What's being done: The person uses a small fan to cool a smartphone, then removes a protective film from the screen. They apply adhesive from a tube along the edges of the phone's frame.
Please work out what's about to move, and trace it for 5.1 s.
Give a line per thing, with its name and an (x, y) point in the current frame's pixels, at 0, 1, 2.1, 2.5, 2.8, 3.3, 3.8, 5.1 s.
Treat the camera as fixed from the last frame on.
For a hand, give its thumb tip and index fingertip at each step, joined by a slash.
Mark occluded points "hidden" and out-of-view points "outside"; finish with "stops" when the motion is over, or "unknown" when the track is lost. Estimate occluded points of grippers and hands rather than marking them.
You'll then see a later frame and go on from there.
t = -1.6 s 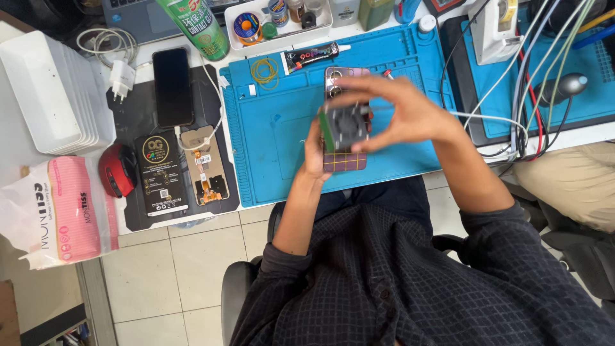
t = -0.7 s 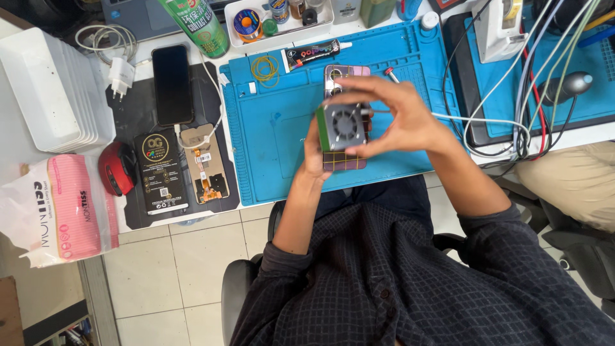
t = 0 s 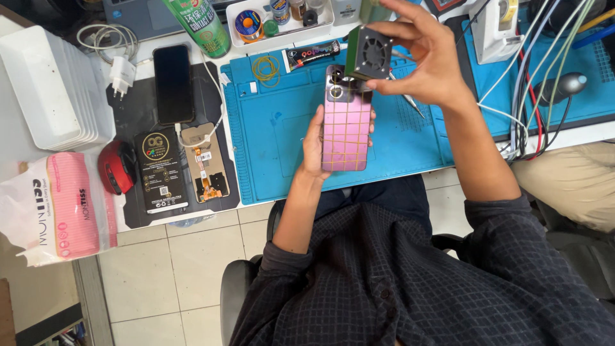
purple smartphone wrapped in yellow rubber bands: (347, 118) (330, 110) (321, 109) (342, 115) (353, 124) (336, 111) (350, 123) (339, 114)
small black and green fan: (370, 55) (339, 144) (357, 124) (345, 122) (367, 58) (339, 143) (356, 74) (341, 125)
left hand: (319, 105)/(364, 102) (307, 107)/(345, 100) (294, 109)/(326, 91) (315, 111)/(349, 102) (329, 111)/(370, 111) (308, 107)/(349, 99) (323, 110)/(363, 108) (310, 105)/(352, 99)
right hand: (369, 87)/(384, 6) (351, 169)/(332, 93) (365, 153)/(358, 69) (354, 152)/(346, 67) (364, 95)/(389, 1) (353, 172)/(331, 86) (358, 112)/(372, 14) (352, 152)/(336, 65)

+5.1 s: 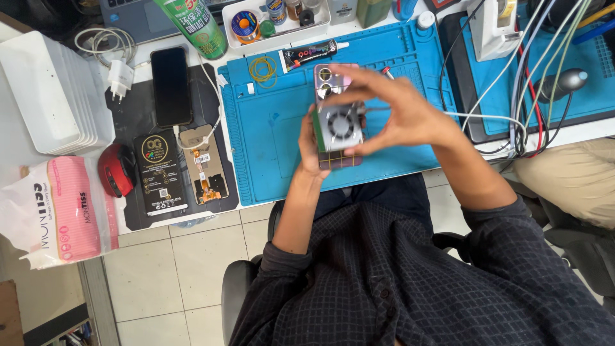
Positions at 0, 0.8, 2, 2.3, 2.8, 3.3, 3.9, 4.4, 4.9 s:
small black and green fan: (339, 126) (332, 140) (357, 114) (354, 119) (334, 140) (331, 127) (328, 142) (333, 110) (353, 58)
left hand: (310, 107)/(351, 101) (305, 105)/(347, 99) (302, 106)/(334, 92) (304, 104)/(334, 94) (308, 104)/(348, 99) (303, 111)/(343, 95) (310, 107)/(350, 99) (305, 106)/(346, 97) (306, 106)/(350, 100)
right hand: (351, 153)/(334, 67) (344, 166)/(324, 82) (365, 148)/(369, 53) (360, 152)/(362, 55) (346, 171)/(333, 82) (340, 156)/(328, 70) (343, 172)/(321, 82) (342, 141)/(338, 46) (351, 95)/outside

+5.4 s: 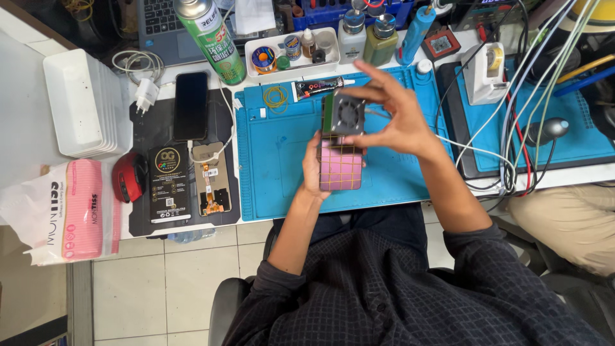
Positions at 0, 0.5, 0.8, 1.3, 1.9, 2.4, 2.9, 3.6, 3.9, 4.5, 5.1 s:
small black and green fan: (345, 114) (372, 97) (364, 159) (365, 89) (365, 87) (363, 94) (361, 92) (353, 134) (374, 83) (366, 88) (361, 99)
right hand: (349, 146)/(357, 63) (370, 128)/(392, 45) (381, 183)/(351, 113) (364, 122)/(383, 46) (357, 122)/(390, 45) (359, 128)/(390, 45) (355, 127)/(381, 45) (364, 164)/(355, 86) (368, 118)/(394, 35) (362, 126)/(383, 44) (362, 134)/(379, 42)

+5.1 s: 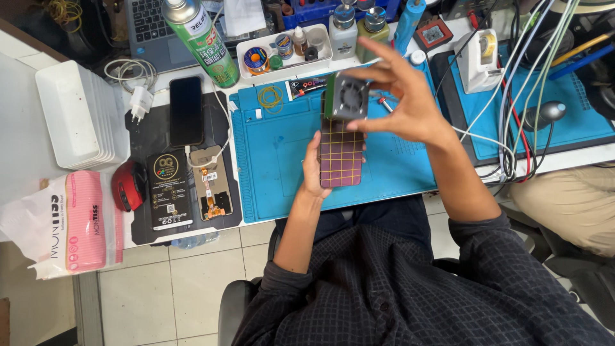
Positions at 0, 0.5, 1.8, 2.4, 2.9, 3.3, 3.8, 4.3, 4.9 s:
purple smartphone wrapped in yellow rubber bands: (342, 138) (340, 142) (353, 144) (351, 141) (340, 136) (334, 137) (350, 143) (339, 135) (339, 135)
small black and green fan: (347, 97) (343, 114) (361, 82) (357, 80) (339, 137) (348, 102) (353, 93) (340, 151) (342, 149)
left hand: (316, 131)/(352, 124) (314, 128)/(356, 128) (331, 133)/(367, 131) (326, 131)/(365, 130) (311, 132)/(348, 120) (307, 129)/(346, 122) (326, 133)/(364, 132) (310, 131)/(351, 124) (312, 131)/(349, 125)
right hand: (351, 132)/(361, 38) (350, 145)/(351, 50) (360, 117)/(388, 28) (355, 117)/(378, 30) (349, 162)/(335, 78) (352, 134)/(363, 45) (353, 126)/(368, 38) (356, 178)/(330, 97) (358, 172)/(332, 94)

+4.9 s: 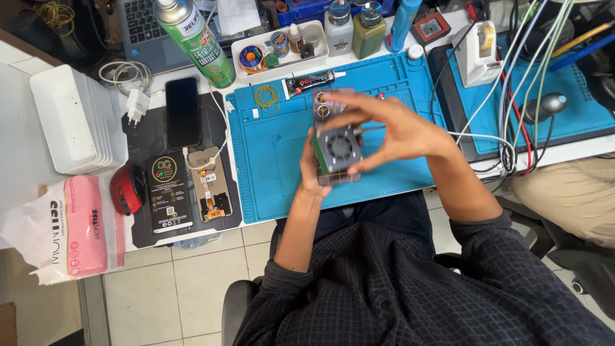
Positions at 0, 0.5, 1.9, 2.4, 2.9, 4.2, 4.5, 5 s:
purple smartphone wrapped in yellow rubber bands: (336, 134) (345, 142) (328, 133) (345, 142) (350, 144) (340, 137) (335, 139) (330, 135)
small black and green fan: (338, 149) (347, 98) (337, 142) (346, 104) (352, 89) (336, 131) (365, 76) (346, 117)
left hand: (309, 130)/(346, 123) (318, 133)/(358, 128) (301, 134)/(333, 122) (320, 134)/(358, 129) (326, 135)/(364, 134) (312, 131)/(345, 121) (307, 129)/(350, 122) (302, 130)/(337, 119)
right hand: (355, 172)/(326, 94) (350, 134)/(358, 39) (353, 167)/(328, 86) (353, 136)/(356, 52) (353, 125)/(369, 33) (344, 159)/(327, 78) (362, 109)/(383, 19) (359, 144)/(344, 60)

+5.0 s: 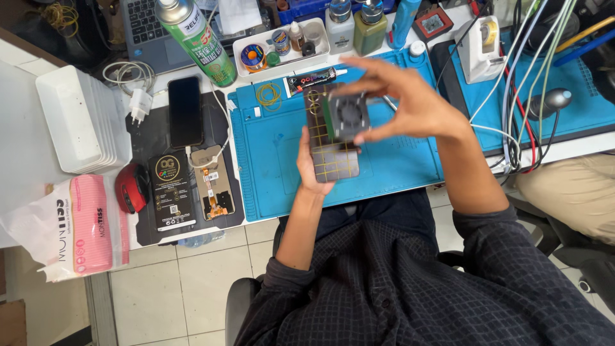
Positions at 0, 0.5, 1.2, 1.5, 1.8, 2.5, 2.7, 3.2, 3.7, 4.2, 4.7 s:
purple smartphone wrapped in yellow rubber bands: (331, 133) (329, 131) (336, 134) (331, 131) (327, 130) (336, 132) (332, 131) (327, 128) (340, 134) (347, 144) (341, 144)
small black and green fan: (346, 115) (342, 136) (352, 109) (352, 105) (356, 111) (357, 93) (350, 130) (373, 106) (387, 126) (381, 132) hidden
left hand: (302, 128)/(338, 117) (301, 131)/(332, 117) (309, 126)/(347, 120) (304, 125)/(340, 116) (301, 128)/(332, 115) (312, 130)/(346, 120) (308, 131)/(339, 122) (305, 125)/(339, 112) (341, 129)/(330, 116) (335, 140)/(331, 119) (320, 142)/(329, 113)
right hand: (360, 143)/(343, 58) (359, 160)/(331, 85) (353, 120)/(337, 94) (367, 118)/(337, 82) (364, 143)/(336, 89) (363, 119)/(346, 70) (364, 154)/(336, 115) (375, 132)/(360, 87) (384, 146)/(383, 105) (369, 119)/(370, 105) (363, 119)/(361, 115)

